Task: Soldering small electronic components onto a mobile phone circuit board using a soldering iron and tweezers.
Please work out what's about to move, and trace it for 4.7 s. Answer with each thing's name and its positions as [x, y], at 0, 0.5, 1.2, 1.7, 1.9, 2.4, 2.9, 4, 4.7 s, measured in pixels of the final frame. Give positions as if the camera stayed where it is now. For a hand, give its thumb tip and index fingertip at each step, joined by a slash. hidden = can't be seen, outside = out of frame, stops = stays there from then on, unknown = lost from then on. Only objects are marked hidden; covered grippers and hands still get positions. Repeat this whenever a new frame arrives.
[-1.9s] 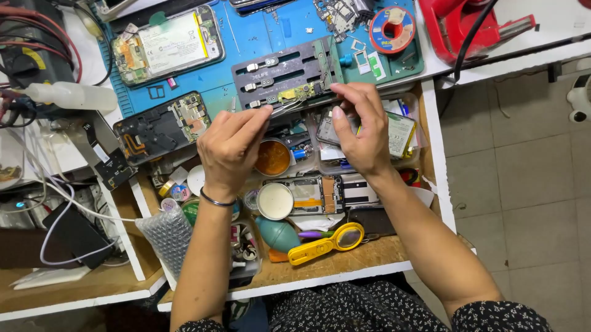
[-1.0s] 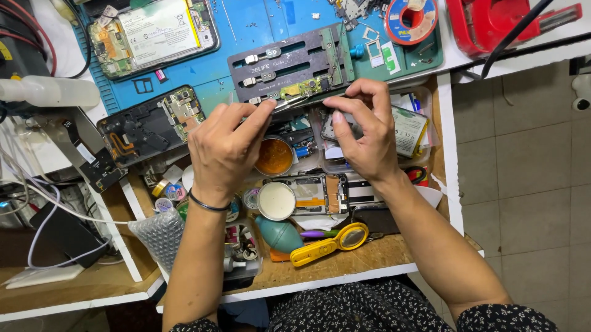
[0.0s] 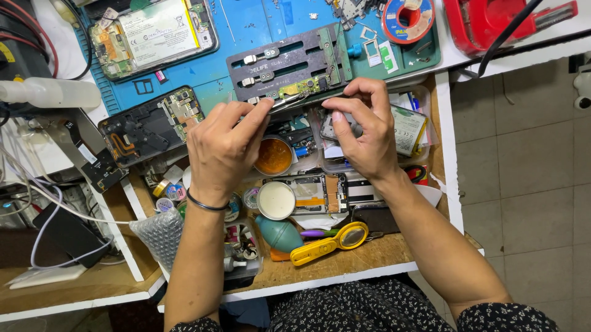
curved metal tweezers: [276, 105] [275, 105] [242, 160] [243, 173] [242, 178] [238, 176] [240, 176] [240, 176] [245, 175]
left hand: [262, 112]/[268, 105] [261, 113]/[269, 102] [268, 154]/[253, 137] [262, 156]/[256, 142] [260, 159]/[255, 145] [257, 160]/[247, 146] [259, 160]/[249, 146] [259, 161]/[249, 145] [263, 171]/[249, 152]
right hand: [339, 110]/[327, 104] [338, 109]/[326, 104] [325, 121]/[312, 106] [320, 122]/[304, 106] [322, 124]/[307, 108] [327, 118]/[313, 103] [326, 116]/[313, 99] stops

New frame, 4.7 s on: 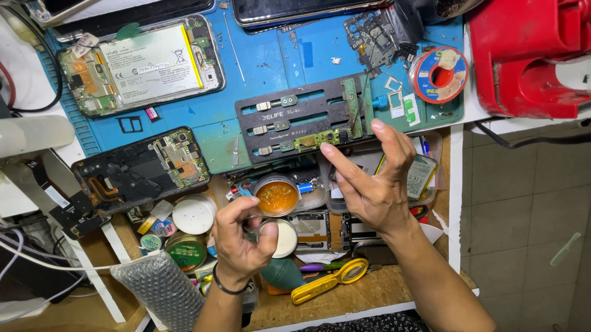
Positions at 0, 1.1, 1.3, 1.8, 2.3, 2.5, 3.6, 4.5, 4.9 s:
curved metal tweezers: [249, 231] [291, 181] [292, 178] [294, 176] [287, 184] [241, 231] [236, 238] [224, 222] [239, 234]
left hand: [269, 225]/[254, 203] [281, 195]/[284, 181] [281, 193]/[285, 178] [278, 190]/[287, 177] [270, 197]/[279, 185] [240, 240]/[240, 230] [256, 231]/[257, 216] [240, 219]/[248, 207] [265, 227]/[266, 212]

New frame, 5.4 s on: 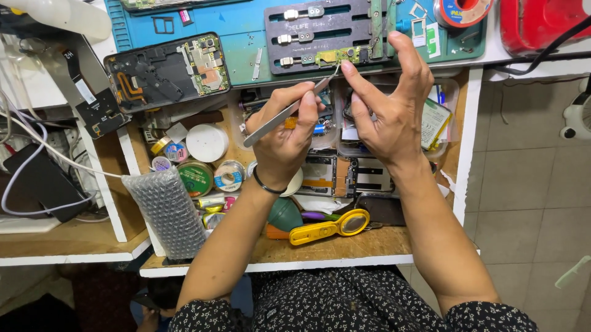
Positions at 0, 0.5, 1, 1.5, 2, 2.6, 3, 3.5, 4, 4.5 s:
curved metal tweezers: [291, 109] [297, 115] [300, 114] [257, 141] [263, 143] [239, 130] [263, 103] [283, 102] [288, 104] [288, 105]
left hand: [310, 97]/[312, 87] [314, 102]/[316, 92] [316, 101]/[318, 91] [279, 126]/[282, 119] [282, 136]/[283, 138] [258, 125]/[265, 129] [283, 94]/[290, 94] [301, 90]/[306, 88] [307, 93]/[311, 88] [307, 94]/[311, 91]

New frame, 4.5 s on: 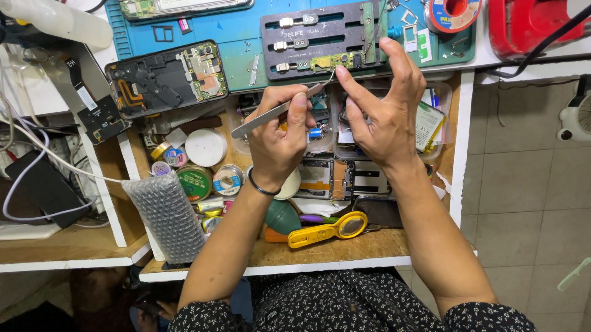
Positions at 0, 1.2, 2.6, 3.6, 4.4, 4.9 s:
curved metal tweezers: [283, 108] [286, 110] [368, 141] [343, 135] [340, 134] [348, 124]
left hand: [301, 97]/[305, 95] [305, 99]/[310, 96] [231, 148]/[215, 133] [221, 126]/[228, 114] stops
right hand: [351, 96]/[338, 69] [354, 94]/[343, 64] [340, 137]/[337, 126] [321, 135]/[317, 129] [317, 134]/[318, 130] [327, 124]/[329, 116]

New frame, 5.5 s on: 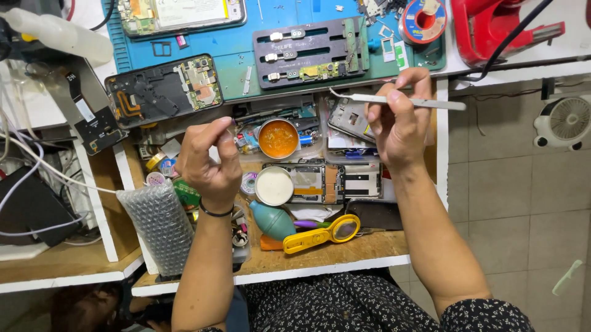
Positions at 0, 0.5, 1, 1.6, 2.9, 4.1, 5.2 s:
curved metal tweezers: [397, 101] [395, 105] [390, 106] [389, 106] [392, 106] [389, 108] [412, 117]
left hand: [224, 128]/[229, 119] [226, 130]/[230, 119] [225, 130]/[229, 118] [224, 130]/[229, 119] [327, 90]/[331, 79] [323, 84]/[328, 78] [323, 84]/[328, 79]
right hand: [393, 90]/[403, 84] [383, 91]/[391, 86] [378, 89]/[385, 87] [375, 90]/[382, 85] [380, 88]/[384, 87] [376, 94]/[378, 92] [401, 105]/[406, 99]

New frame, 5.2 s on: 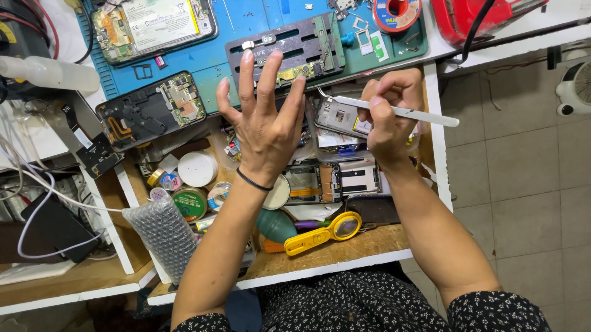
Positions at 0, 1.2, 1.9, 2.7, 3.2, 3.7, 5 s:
curved metal tweezers: [390, 110] [390, 108] [327, 134] [273, 98] [272, 99] [273, 97] [277, 96]
left hand: [298, 85]/[302, 79] [298, 85]/[305, 77] [295, 147]/[306, 117] [269, 114]/[270, 93] [257, 109]/[267, 96] [259, 107]/[268, 94] [266, 106]/[272, 93]
right hand: [377, 99]/[382, 92] [378, 96]/[382, 90] [326, 146]/[333, 136] [349, 94]/[335, 75] [348, 90]/[346, 61] [350, 89]/[349, 61] [352, 88]/[352, 59]

